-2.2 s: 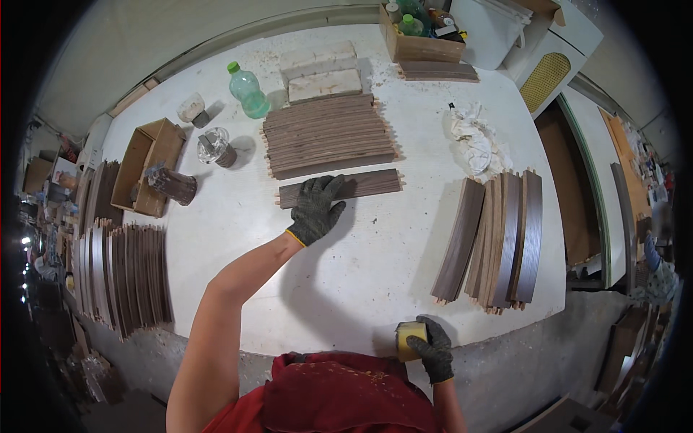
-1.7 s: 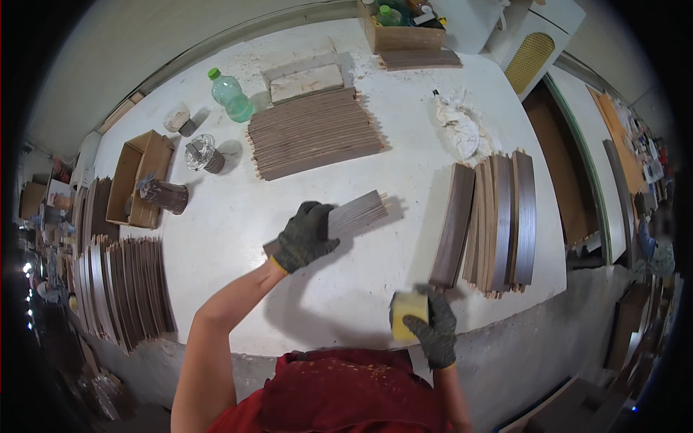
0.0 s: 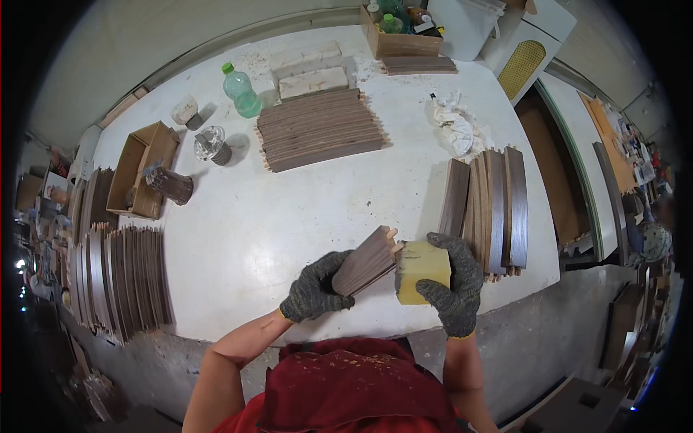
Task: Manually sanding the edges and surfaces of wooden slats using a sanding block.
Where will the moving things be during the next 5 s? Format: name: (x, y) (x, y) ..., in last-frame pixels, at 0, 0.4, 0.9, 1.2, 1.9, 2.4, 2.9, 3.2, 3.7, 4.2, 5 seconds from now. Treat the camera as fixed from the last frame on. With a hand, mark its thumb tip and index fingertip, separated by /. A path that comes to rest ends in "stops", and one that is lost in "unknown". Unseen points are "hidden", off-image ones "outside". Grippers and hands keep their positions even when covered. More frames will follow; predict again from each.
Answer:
yellow sanding block: (422, 273) (418, 261) (410, 275) (362, 313) (403, 301) (414, 300) (363, 312) (407, 295) (401, 310) (403, 318) (400, 310)
brown wooden slat with dowels: (363, 265) (362, 285) (321, 247) (325, 238) (314, 228) (323, 241) (320, 235) (318, 238) (357, 229) (454, 213) (448, 213)
brown wooden slat with dowels: (327, 155) (327, 155) (327, 155) (327, 155) (327, 155) (327, 155) (327, 155) (327, 155) (327, 155) (327, 155) (330, 171)
left hand: (353, 302)/(351, 252) (345, 326)/(355, 274) (313, 218)/(354, 218) (322, 202)/(348, 212) (305, 197)/(328, 198) (332, 215)/(352, 212) (331, 215)/(344, 208) (330, 215)/(342, 209) (357, 209)/(366, 207) (454, 207)/(438, 184) (327, 196)/(324, 166)
right hand: (415, 281)/(437, 239) (408, 269)/(428, 229) (399, 284)/(426, 247) (357, 328)/(366, 288) (395, 309)/(411, 277) (408, 308)/(424, 272) (370, 335)/(358, 299) (404, 306)/(410, 273) (392, 317)/(406, 289) (396, 324)/(409, 297) (395, 314)/(407, 288)

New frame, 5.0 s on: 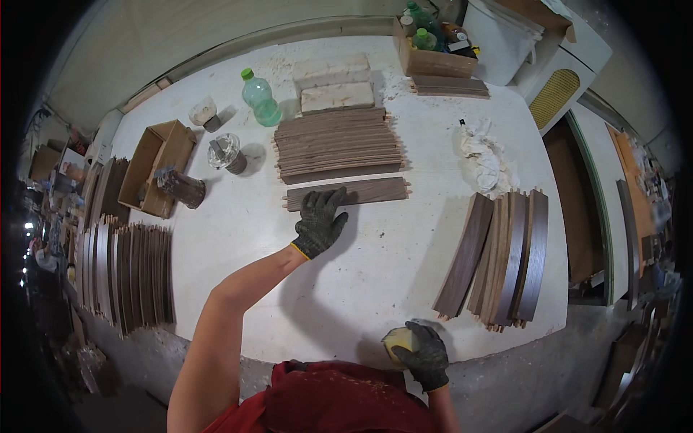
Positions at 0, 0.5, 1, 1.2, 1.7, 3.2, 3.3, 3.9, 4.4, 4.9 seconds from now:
yellow sanding block: (400, 345) (395, 335) (348, 290) (340, 291) (361, 299) (345, 290) (376, 280) (399, 299) (394, 303) (330, 313)
brown wooden slat with dowels: (348, 194) (333, 230) (310, 283) (307, 284) (305, 270) (277, 293) (277, 294) (284, 294) (295, 286) (290, 302)
left hand: (342, 219)/(341, 188) (340, 243)/(335, 214) (316, 300)/(308, 265) (312, 303)/(304, 269) (301, 292)/(286, 256) (281, 299)/(293, 277) (278, 302)/(287, 276) (278, 317)/(278, 271) (285, 325)/(278, 269) (257, 294)/(314, 291)
right hand: (393, 349)/(410, 324) (388, 339)/(408, 311) (341, 295)/(362, 264) (335, 296)/(354, 265) (355, 302)/(370, 277) (346, 299)/(347, 266) (375, 285)/(380, 257) (389, 302)/(413, 272) (387, 305)/(410, 272) (319, 327)/(345, 292)

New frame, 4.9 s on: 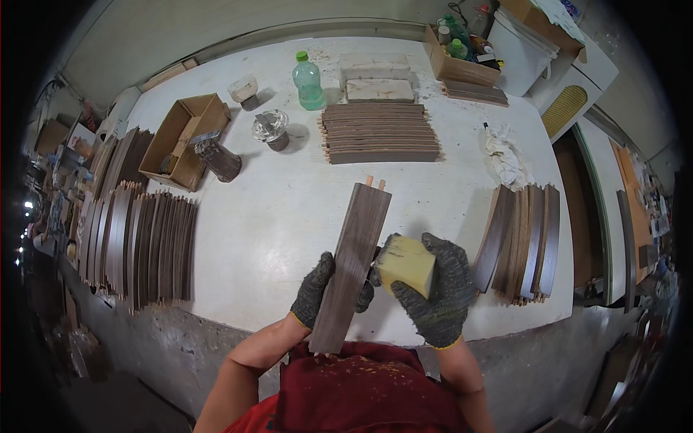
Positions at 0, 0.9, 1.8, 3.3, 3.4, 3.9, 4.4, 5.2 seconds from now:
yellow sanding block: (406, 265) (414, 252) (424, 257) (438, 287) (430, 288) (367, 323) (412, 309) (434, 309)
brown wooden slat with dowels: (351, 265) (359, 266) (352, 267) (349, 259) (349, 256) (350, 245) (337, 240) (360, 239)
left hand: (323, 253)/(372, 256) (352, 300)/(363, 257) (332, 288)/(365, 275) (334, 257)/(366, 254) (331, 226)/(367, 229) (335, 213)/(359, 220) (313, 201)/(342, 208) (348, 219)/(362, 212)
right hand: (390, 283)/(425, 242) (402, 250)/(424, 216) (418, 255)/(437, 226) (438, 293)/(443, 251) (424, 297)/(440, 259) (374, 342)/(367, 304) (409, 318)/(414, 288) (425, 322)/(449, 284)

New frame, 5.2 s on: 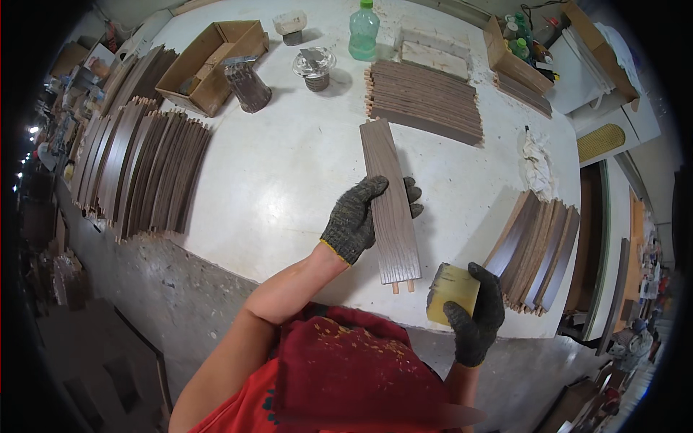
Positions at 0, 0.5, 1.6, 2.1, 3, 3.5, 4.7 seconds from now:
yellow sanding block: (453, 294) (396, 294) (454, 283) (456, 287) (424, 306) (416, 303) (431, 299)
brown wooden slat with dowels: (391, 202) (394, 201) (383, 187) (390, 189) (447, 234) (497, 232) (508, 243)
left hand: (385, 178)/(399, 175) (400, 192)/(393, 177) (386, 174)/(385, 158) (386, 174)/(388, 155) (440, 218)/(445, 219) (501, 222)/(493, 203) (406, 193)/(409, 167)
right hand: (441, 306)/(472, 272) (406, 314)/(392, 281) (449, 290)/(462, 261) (447, 296)/(472, 266) (429, 301)/(431, 287) (421, 299)/(423, 284) (435, 298)/(439, 280)

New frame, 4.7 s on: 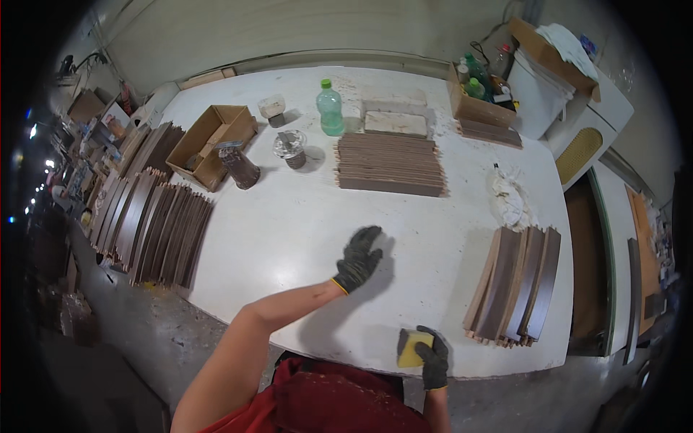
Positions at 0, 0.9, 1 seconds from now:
yellow sanding block: (414, 347) (413, 311) (408, 303)
left hand: (381, 252)/(380, 228) (344, 224)/(344, 206) (340, 232)/(341, 215)
right hand: (416, 345)/(421, 329) (430, 318)/(424, 300) (425, 311)/(418, 291)

